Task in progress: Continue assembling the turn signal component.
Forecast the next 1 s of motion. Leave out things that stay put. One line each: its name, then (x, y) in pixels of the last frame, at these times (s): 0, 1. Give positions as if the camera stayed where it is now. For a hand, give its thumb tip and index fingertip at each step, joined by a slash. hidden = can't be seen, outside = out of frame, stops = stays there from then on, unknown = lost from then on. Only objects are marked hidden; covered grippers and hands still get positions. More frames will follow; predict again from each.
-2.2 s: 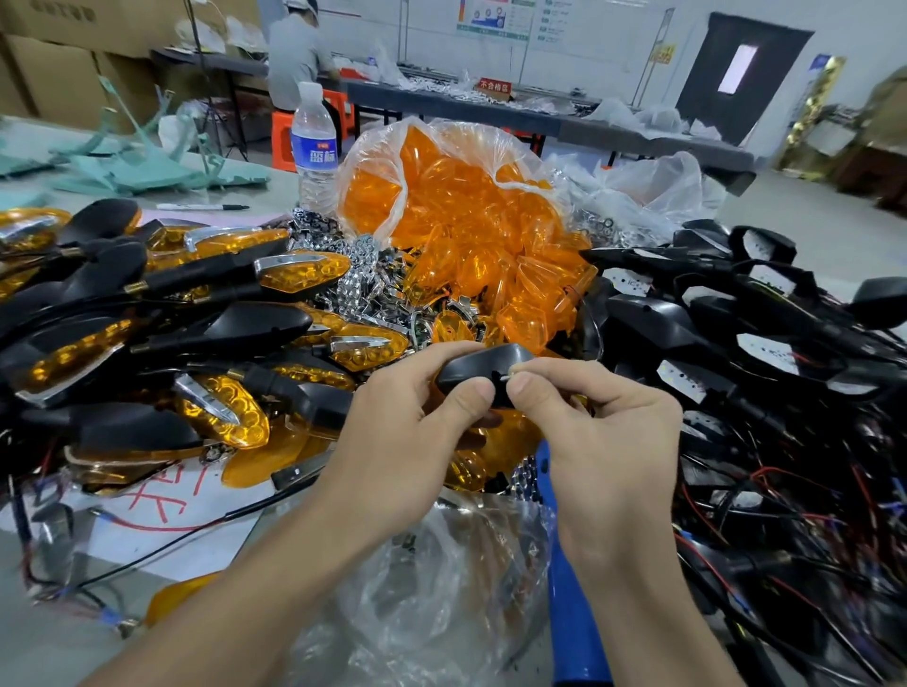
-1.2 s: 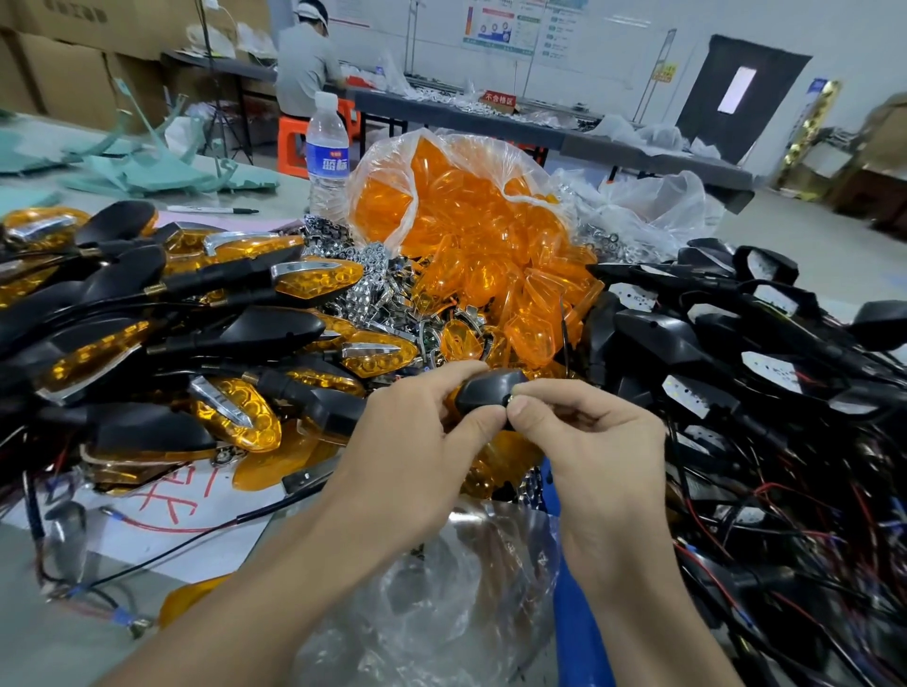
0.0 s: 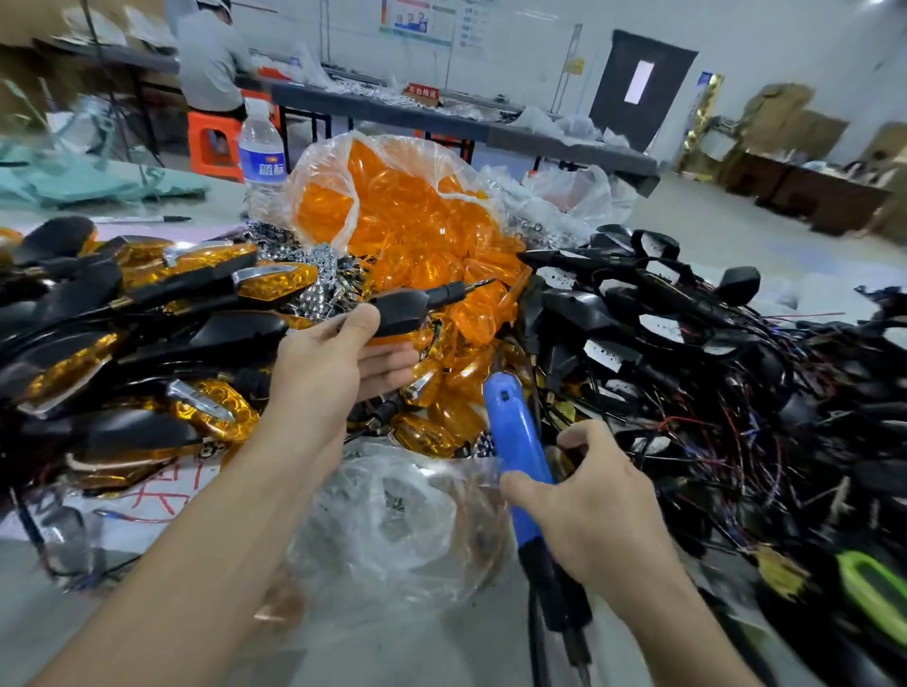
black turn signal with amber lens: (394, 312) (385, 334)
blue electric screwdriver: (526, 489) (618, 255)
left hand: (365, 306)/(385, 314) (374, 331)/(386, 321)
right hand: (502, 466)/(554, 442) (559, 278)/(591, 223)

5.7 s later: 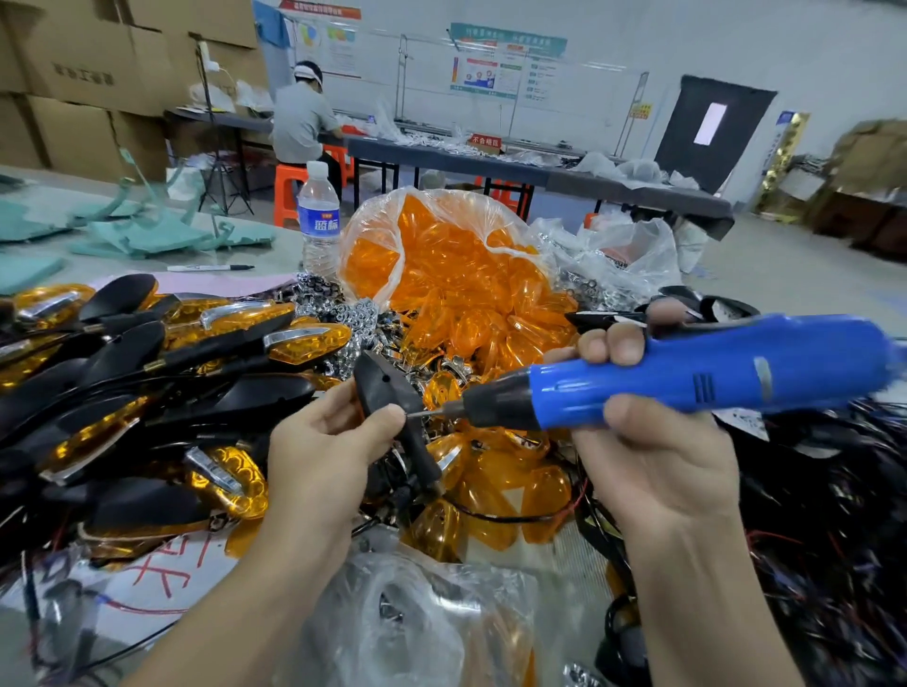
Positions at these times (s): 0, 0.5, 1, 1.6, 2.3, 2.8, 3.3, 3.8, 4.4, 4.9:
black turn signal with amber lens: (388, 401) (368, 361) (444, 441) (533, 291) (265, 297) (269, 334) (273, 370) (277, 405) stops
blue electric screwdriver: (694, 374) (562, 536) (529, 601) (540, 616) stops
black turn signal with amber lens: hidden hidden hidden (241, 458) (241, 458) (241, 458) (241, 458) (299, 446) (345, 437) (272, 455)
left hand: (397, 412)/(378, 378) (379, 381)/(355, 323) (456, 454)/(448, 433) (407, 392)/(420, 353) (43, 292)/(61, 294) (200, 368)/(214, 311) (348, 378)/(365, 373) (419, 418)/(433, 381) (285, 428)/(326, 412) (187, 471)/(207, 398)
right hand: (576, 392)/(612, 320) (487, 510)/(511, 490) (479, 514)/(530, 529) (462, 325)/(455, 315) (243, 294)/(239, 342) (403, 390)/(377, 393) (469, 452)/(427, 447) (479, 427)/(436, 407) (403, 440)/(399, 415) (476, 428)/(457, 419)

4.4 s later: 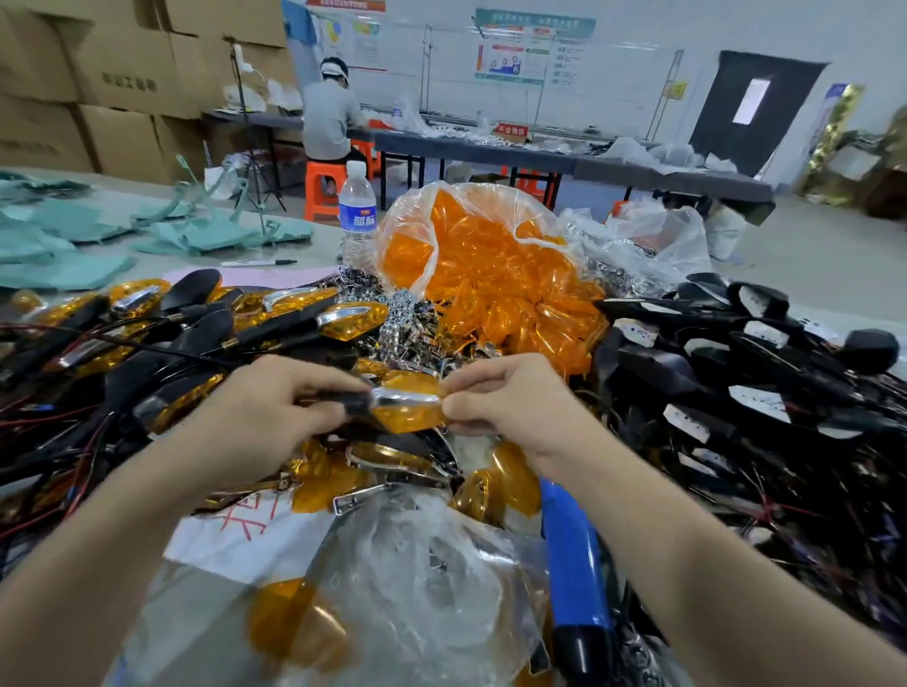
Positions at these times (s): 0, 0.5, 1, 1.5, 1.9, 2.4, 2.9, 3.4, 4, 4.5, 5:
black turn signal with amber lens: (401, 405) (333, 425) stops
amber plastic lens: hidden (474, 381) (512, 409) (453, 390) (468, 418) (496, 426) (490, 447) (485, 450) (500, 446) (508, 455) (514, 478)
chrome trim strip: hidden hidden hidden hidden (499, 470) (534, 438) (506, 466) (502, 474) (523, 462) (525, 471) hidden
left hand: (345, 401)/(382, 385) (262, 438)/(277, 375) (517, 435)/(511, 349) (468, 403)/(461, 409) (479, 435)/(490, 429) (499, 427)/(522, 425) (483, 426)/(509, 433) (480, 428)/(526, 436) (512, 464)/(528, 442) (516, 475)/(536, 442) (498, 443)/(506, 422)
right hand: (445, 414)/(442, 391) (509, 407)/(491, 399) (512, 404)/(501, 375) (516, 449)/(490, 463) (521, 466)/(497, 473) (554, 444)/(529, 425) (531, 473)/(505, 452) (527, 470)/(497, 459) (527, 468)/(548, 418) (534, 479)/(527, 453) (524, 517)/(503, 522)

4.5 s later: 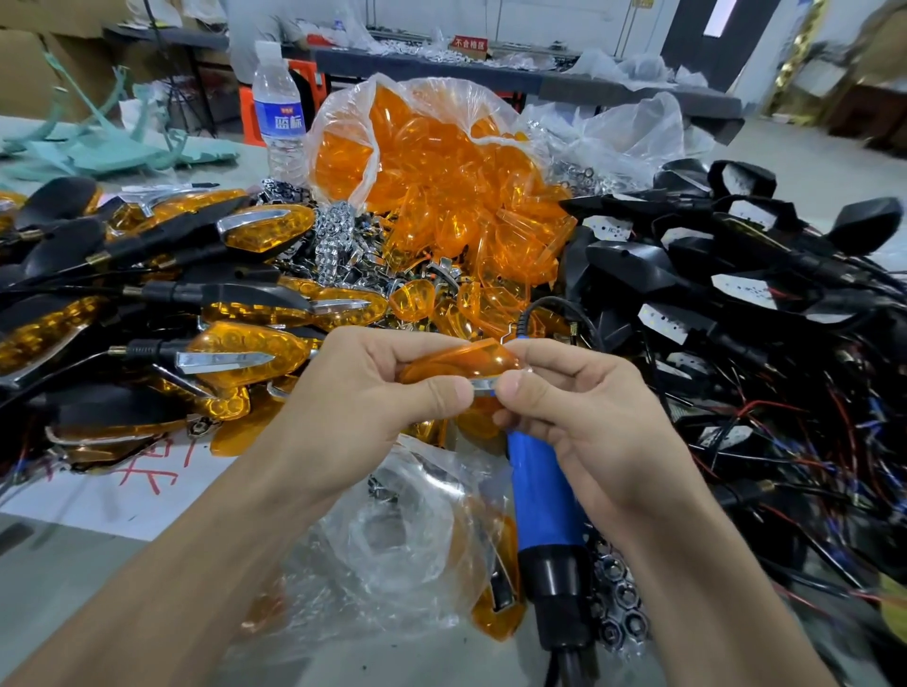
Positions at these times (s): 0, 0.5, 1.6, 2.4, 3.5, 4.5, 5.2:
amber plastic lens: (465, 371) (475, 398) (475, 398) hidden hidden hidden hidden
black wired housing with white LED board: hidden hidden hidden (417, 280) (413, 320) (391, 336) (412, 347)
left hand: (472, 389)/(495, 348) (450, 354)/(458, 329) (436, 364)/(445, 342) (402, 335)/(431, 338) (416, 321)/(413, 320) (382, 315)/(381, 271) (414, 328)/(435, 318)
right hand: (493, 391)/(486, 364) (487, 439)/(464, 448) (727, 303)/(697, 289) (409, 355)/(393, 411) (418, 364)/(427, 317) (412, 383)/(400, 335) (430, 340)/(419, 363)

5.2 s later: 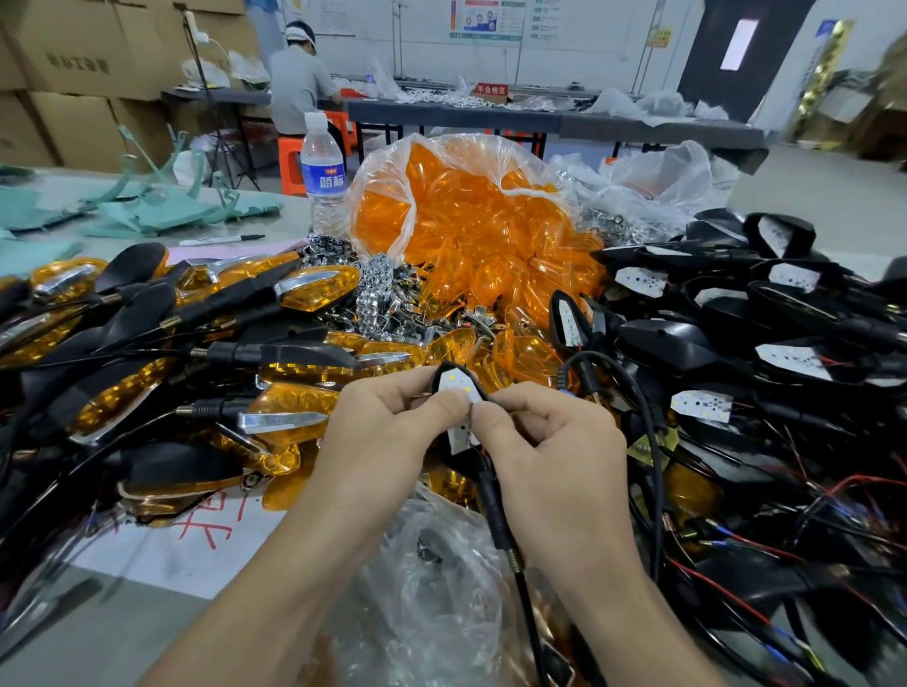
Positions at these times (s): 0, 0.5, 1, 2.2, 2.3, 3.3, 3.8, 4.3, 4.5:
black wired housing with white LED board: (459, 408) (456, 408) (460, 425) (458, 423) (458, 421) (456, 427) (470, 437) (481, 447) (482, 446)
chrome multi-hole reflector: hidden hidden hidden (529, 416) (528, 425) (490, 406) (477, 424) (478, 434) (480, 432)
left hand: (461, 389)/(481, 379) (455, 389)/(483, 383) (444, 402)/(448, 429) (448, 398)/(457, 417) (446, 399)/(443, 419) (458, 388)/(475, 392) (460, 394)/(480, 388) (479, 409)/(492, 388) (478, 408)/(495, 394)
right hand: (476, 401)/(467, 424) (477, 398)/(477, 435) (452, 325)/(437, 348) (525, 405)/(520, 367) (530, 422)/(543, 388) (502, 427)/(505, 421) (500, 430)/(493, 424) (500, 433)/(499, 451) (499, 433)/(507, 453)

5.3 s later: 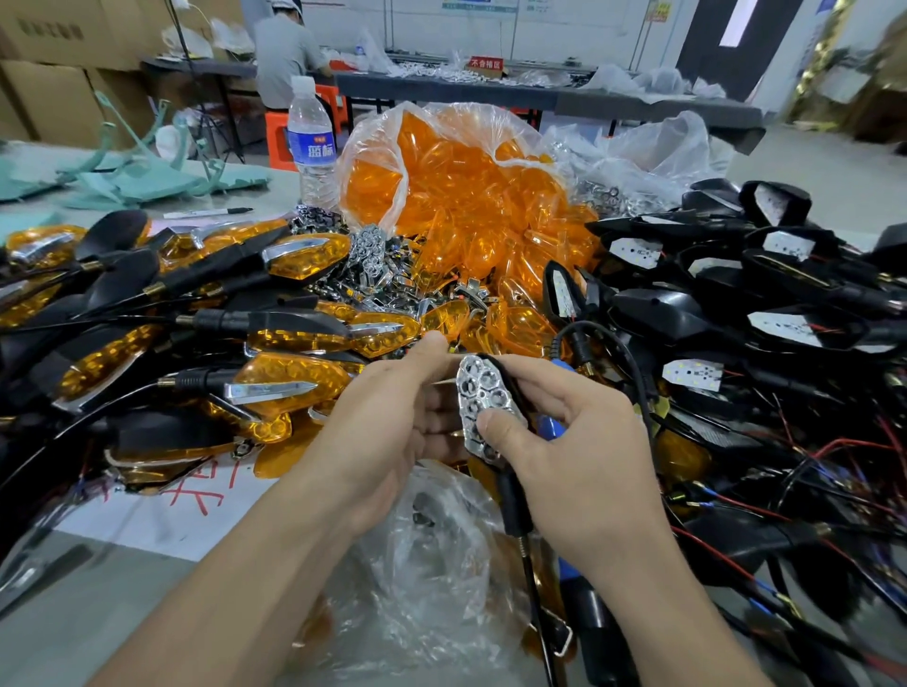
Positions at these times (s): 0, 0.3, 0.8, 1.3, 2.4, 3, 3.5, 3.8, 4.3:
amber plastic lens: hidden hidden hidden hidden hidden (486, 439) (486, 439) (486, 439) (527, 408)
black wired housing with white LED board: (489, 412) (493, 410) (493, 401) (491, 398) (483, 385) (407, 348) (416, 355) (420, 359) (459, 387)
chrome multi-hole reflector: (485, 405) (489, 401) (493, 391) (489, 388) (481, 371) (405, 335) (415, 344) (419, 348) (459, 375)
left hand: (448, 343)/(496, 377) (474, 375)/(489, 352) (472, 378)/(486, 351) (468, 387)/(483, 345) (498, 369)/(516, 353) (412, 330)/(424, 330) (421, 339)/(429, 340) (425, 342)/(433, 341) (472, 370)/(483, 355)
right hand: (477, 412)/(478, 371) (485, 405)/(487, 348) (469, 427)/(473, 371) (463, 420)/(482, 341) (478, 394)/(493, 359) (455, 432)/(448, 372) (485, 437)/(492, 414) (488, 447)/(502, 423) (501, 401)/(538, 410)

